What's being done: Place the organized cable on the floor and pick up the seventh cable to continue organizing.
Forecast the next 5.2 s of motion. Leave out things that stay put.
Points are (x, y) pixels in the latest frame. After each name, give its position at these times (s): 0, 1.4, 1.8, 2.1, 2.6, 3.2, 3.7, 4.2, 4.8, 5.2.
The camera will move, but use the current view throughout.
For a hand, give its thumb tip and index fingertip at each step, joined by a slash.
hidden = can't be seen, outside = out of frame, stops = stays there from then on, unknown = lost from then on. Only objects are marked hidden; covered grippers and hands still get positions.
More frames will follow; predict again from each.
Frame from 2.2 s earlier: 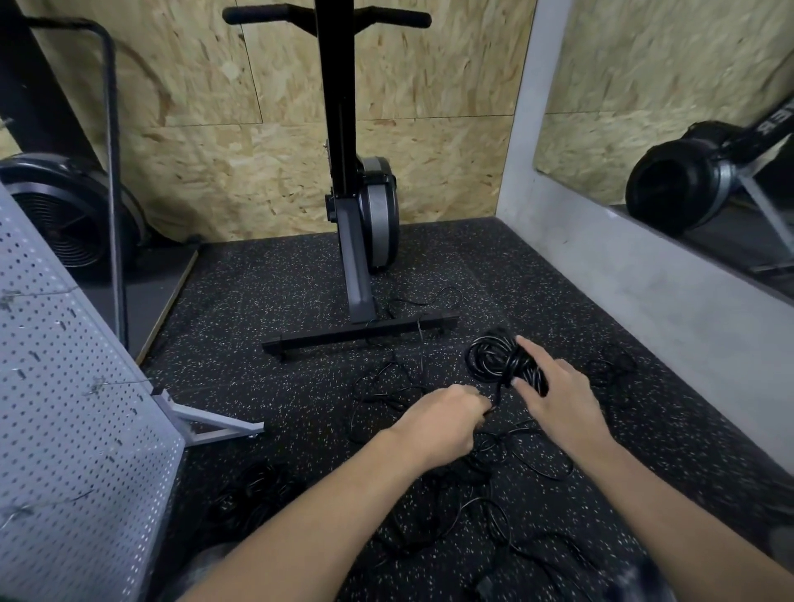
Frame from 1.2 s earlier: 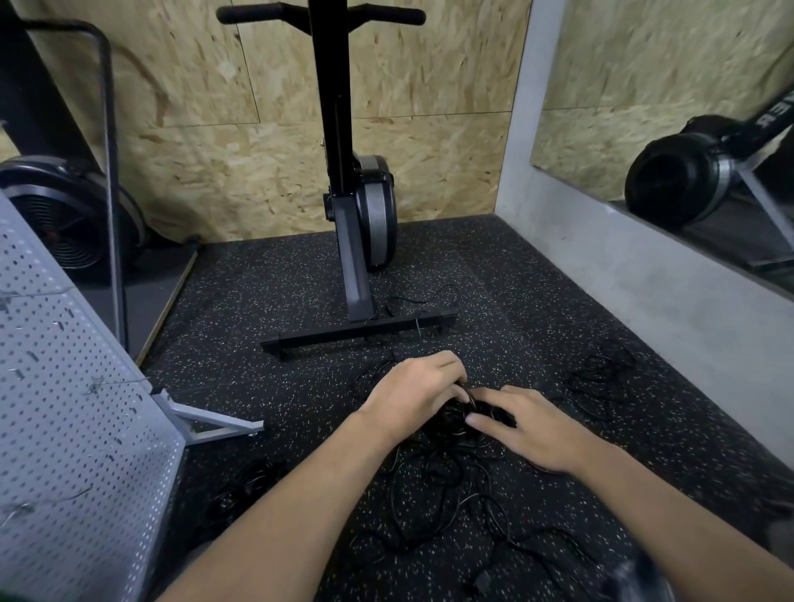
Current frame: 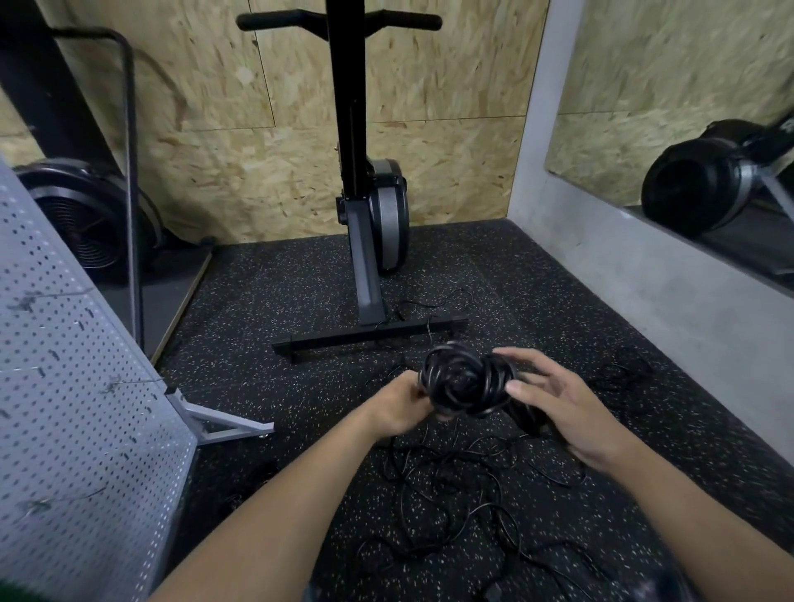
black coiled cable bundle: (474, 382) (472, 437) (454, 442) (470, 400) (519, 349) (486, 415) (465, 427) (470, 408) (502, 362) (506, 355)
left hand: (441, 401)/(440, 415) (483, 420)/(464, 409) (473, 412)/(458, 403) (427, 379)/(419, 404) (457, 394)/(446, 417) (482, 410)/(471, 394) (462, 386)/(448, 375) (436, 384)/(445, 381) (477, 385)/(476, 380) (503, 390)/(499, 385)
right hand: (506, 389)/(493, 357) (473, 462)/(463, 405) (465, 452)/(451, 427) (492, 412)/(475, 377) (526, 358)/(550, 336) (492, 428)/(477, 380) (478, 426)/(462, 392) (496, 403)/(479, 372) (515, 359)/(526, 335) (518, 357)/(522, 336)

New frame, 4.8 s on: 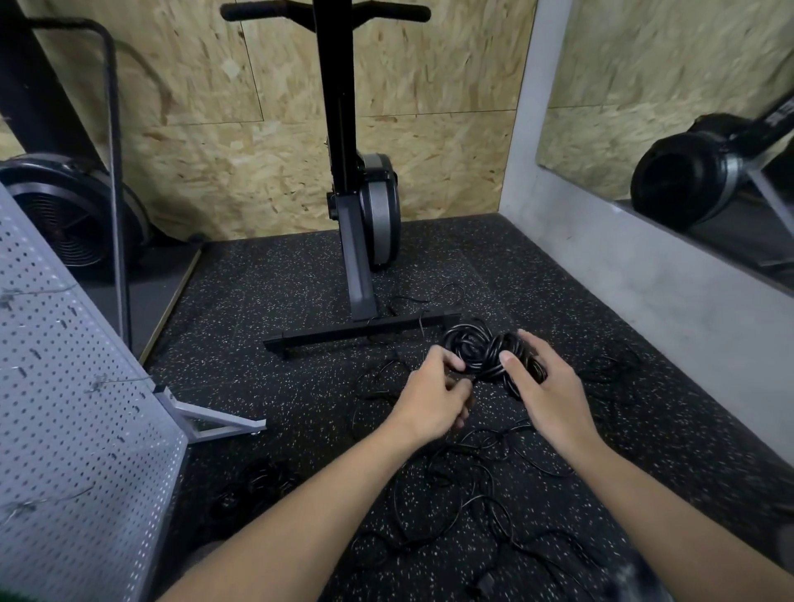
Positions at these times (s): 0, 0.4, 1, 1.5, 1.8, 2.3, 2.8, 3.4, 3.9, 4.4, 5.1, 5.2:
black coiled cable bundle: (493, 355) (495, 348) (498, 344) (485, 347) (481, 346) (476, 355) (460, 375) (459, 388) (443, 398) (396, 408) (249, 435) (235, 448)
left hand: (467, 378)/(467, 373) (493, 383)/(489, 378) (467, 344)/(471, 321) (465, 343)/(458, 345) (458, 352)/(459, 338) (450, 349)/(448, 348) (446, 389)/(438, 345) (438, 383)/(442, 368) (417, 400)/(430, 371) (373, 438)/(391, 379) (238, 478)/(224, 432) (227, 486)/(210, 450)
right hand: (505, 352)/(516, 328) (508, 349)/(512, 329) (517, 342)/(514, 327) (501, 350)/(502, 327) (496, 352)/(498, 328) (487, 358)/(489, 333) (483, 378)/(471, 354) (481, 384)/(465, 365) (465, 394)/(449, 372) (416, 447)/(406, 390) (327, 453)/(334, 398) (320, 470)/(327, 416)

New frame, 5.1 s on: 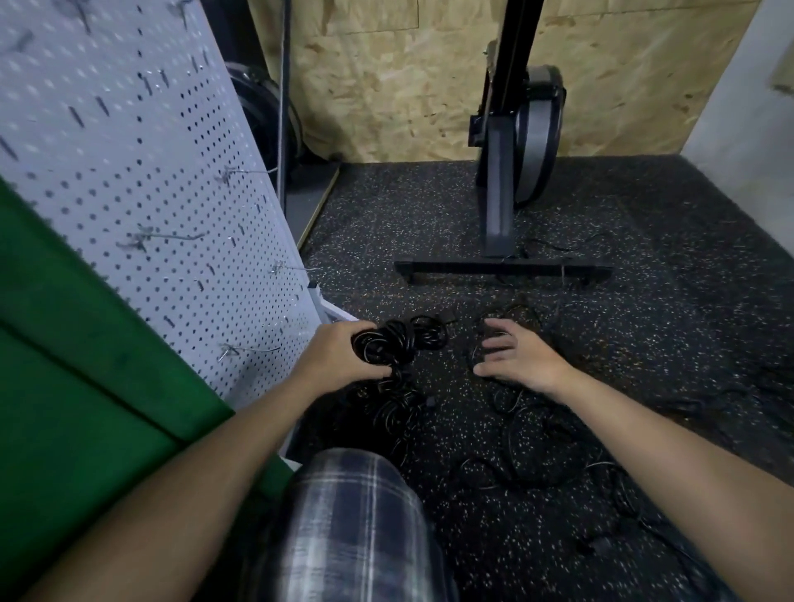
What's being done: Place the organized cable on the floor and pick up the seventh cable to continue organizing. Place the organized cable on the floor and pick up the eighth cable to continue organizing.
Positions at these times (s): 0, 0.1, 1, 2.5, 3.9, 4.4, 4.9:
black coiled cable bundle: (397, 340) (381, 349) (387, 382) (407, 406) hidden hidden hidden
black power cable with plug: (583, 472) (583, 472) (583, 472) (600, 493) (667, 328) (700, 317) (696, 304)
left hand: (392, 374)/(380, 332) (379, 378)/(364, 345) (409, 399)/(378, 358) (619, 564)/(624, 557) (715, 303)/(723, 299) (776, 269)/(787, 259) (773, 235)/outside
right hand: (473, 374)/(481, 324) (461, 389)/(468, 341) (491, 429)/(499, 393) (667, 543)/(655, 520) outside outside (785, 355)/(776, 295)

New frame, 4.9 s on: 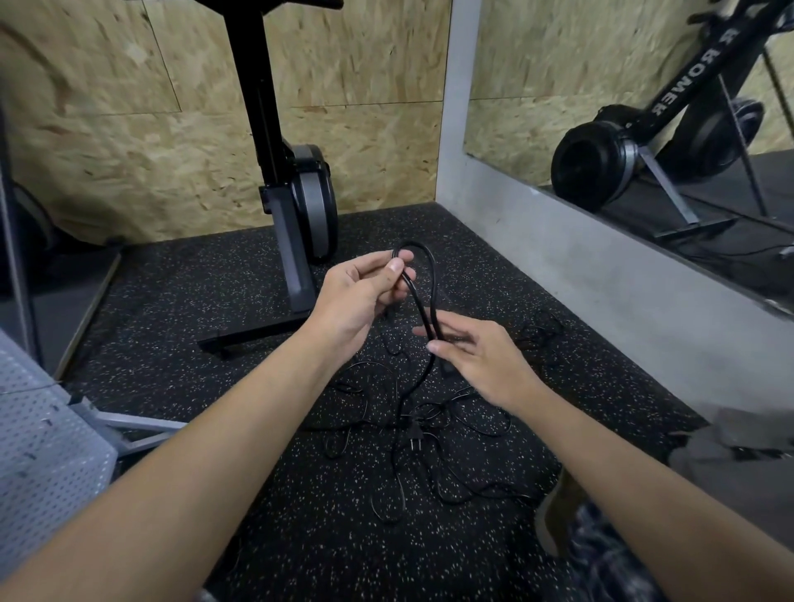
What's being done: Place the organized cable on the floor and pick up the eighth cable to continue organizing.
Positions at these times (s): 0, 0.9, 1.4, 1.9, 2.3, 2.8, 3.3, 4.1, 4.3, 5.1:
black power cable with plug: (426, 317) (481, 307) (445, 341) (427, 343) (435, 325) (446, 323) (453, 321) (462, 333) (451, 360) (454, 340)
left hand: (399, 269)/(410, 262) (409, 378)/(408, 383) (415, 324)/(417, 321) (411, 324)/(393, 320) (395, 339)/(415, 348) (408, 316)/(424, 314) (428, 312)/(441, 318) (450, 351)/(438, 341) (449, 347)/(434, 336) (400, 344)/(420, 368)
right hand: (435, 345)/(421, 307) (494, 301)/(481, 278) (449, 373)/(463, 325) (454, 355)/(451, 364) (472, 334)/(464, 340) (469, 337)/(459, 330) (466, 341)/(461, 351) (484, 334)/(480, 345) (461, 354)/(453, 371) (478, 349)/(476, 364)

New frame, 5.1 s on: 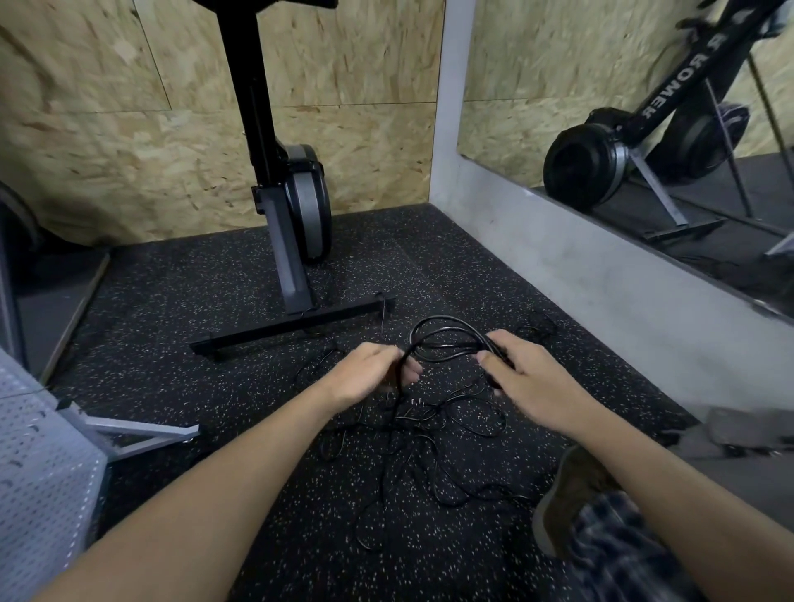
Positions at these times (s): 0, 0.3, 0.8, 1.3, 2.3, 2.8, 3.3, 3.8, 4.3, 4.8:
black power cable with plug: (454, 343) (465, 326) (458, 334) (458, 328) (462, 347) (448, 353) (464, 340) (467, 329) (472, 328) (490, 316)
left hand: (398, 346)/(419, 370) (410, 346)/(418, 351) (421, 324)/(430, 324) (418, 308)/(437, 322) (446, 332)/(445, 336) (430, 324)/(434, 327) (425, 326)/(416, 333) (416, 302)/(431, 308) (419, 302)/(434, 311) (456, 408)/(458, 403)
right hand: (477, 351)/(475, 366) (498, 338)/(492, 356) (475, 351)/(460, 346) (463, 347)/(452, 348) (479, 354)/(476, 370) (454, 367)/(455, 373) (477, 359)/(469, 364) (472, 350)/(462, 336) (470, 350)/(466, 354) (490, 333)/(478, 341)

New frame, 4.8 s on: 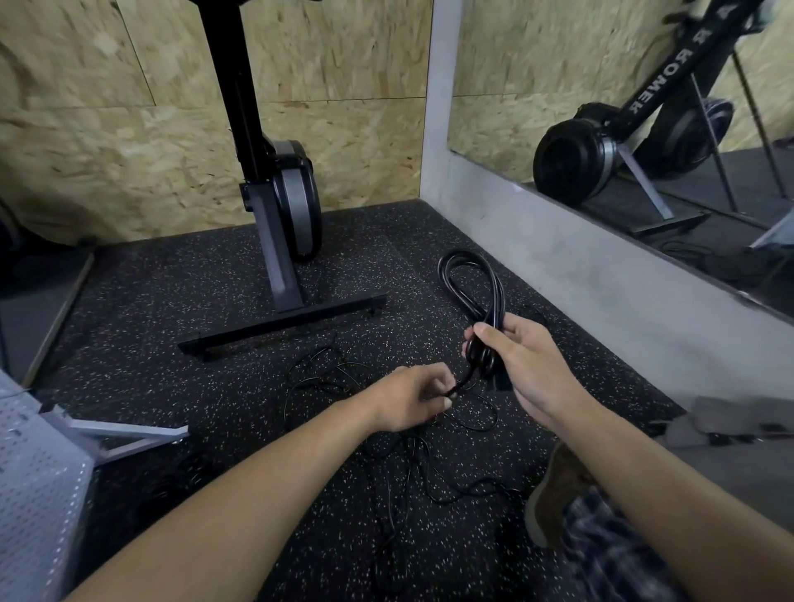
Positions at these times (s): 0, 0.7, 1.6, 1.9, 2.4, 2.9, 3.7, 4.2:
black power cable with plug: (479, 310) (440, 365) (444, 347) (448, 339) (456, 319) (462, 315) (481, 342) (446, 359)
left hand: (446, 403)/(448, 398) (444, 346)/(431, 340) (403, 317)/(416, 329) (410, 338)/(412, 322) (419, 308)/(425, 299) (422, 375)/(443, 358) (445, 354)/(444, 352) (446, 343)/(430, 333)
right hand: (479, 327)/(467, 335) (442, 372)/(450, 387) (462, 361)/(480, 380) (463, 350)/(463, 365) (460, 339)/(453, 337) (460, 333)/(455, 353) (491, 354)/(491, 356) (456, 378)/(466, 379)

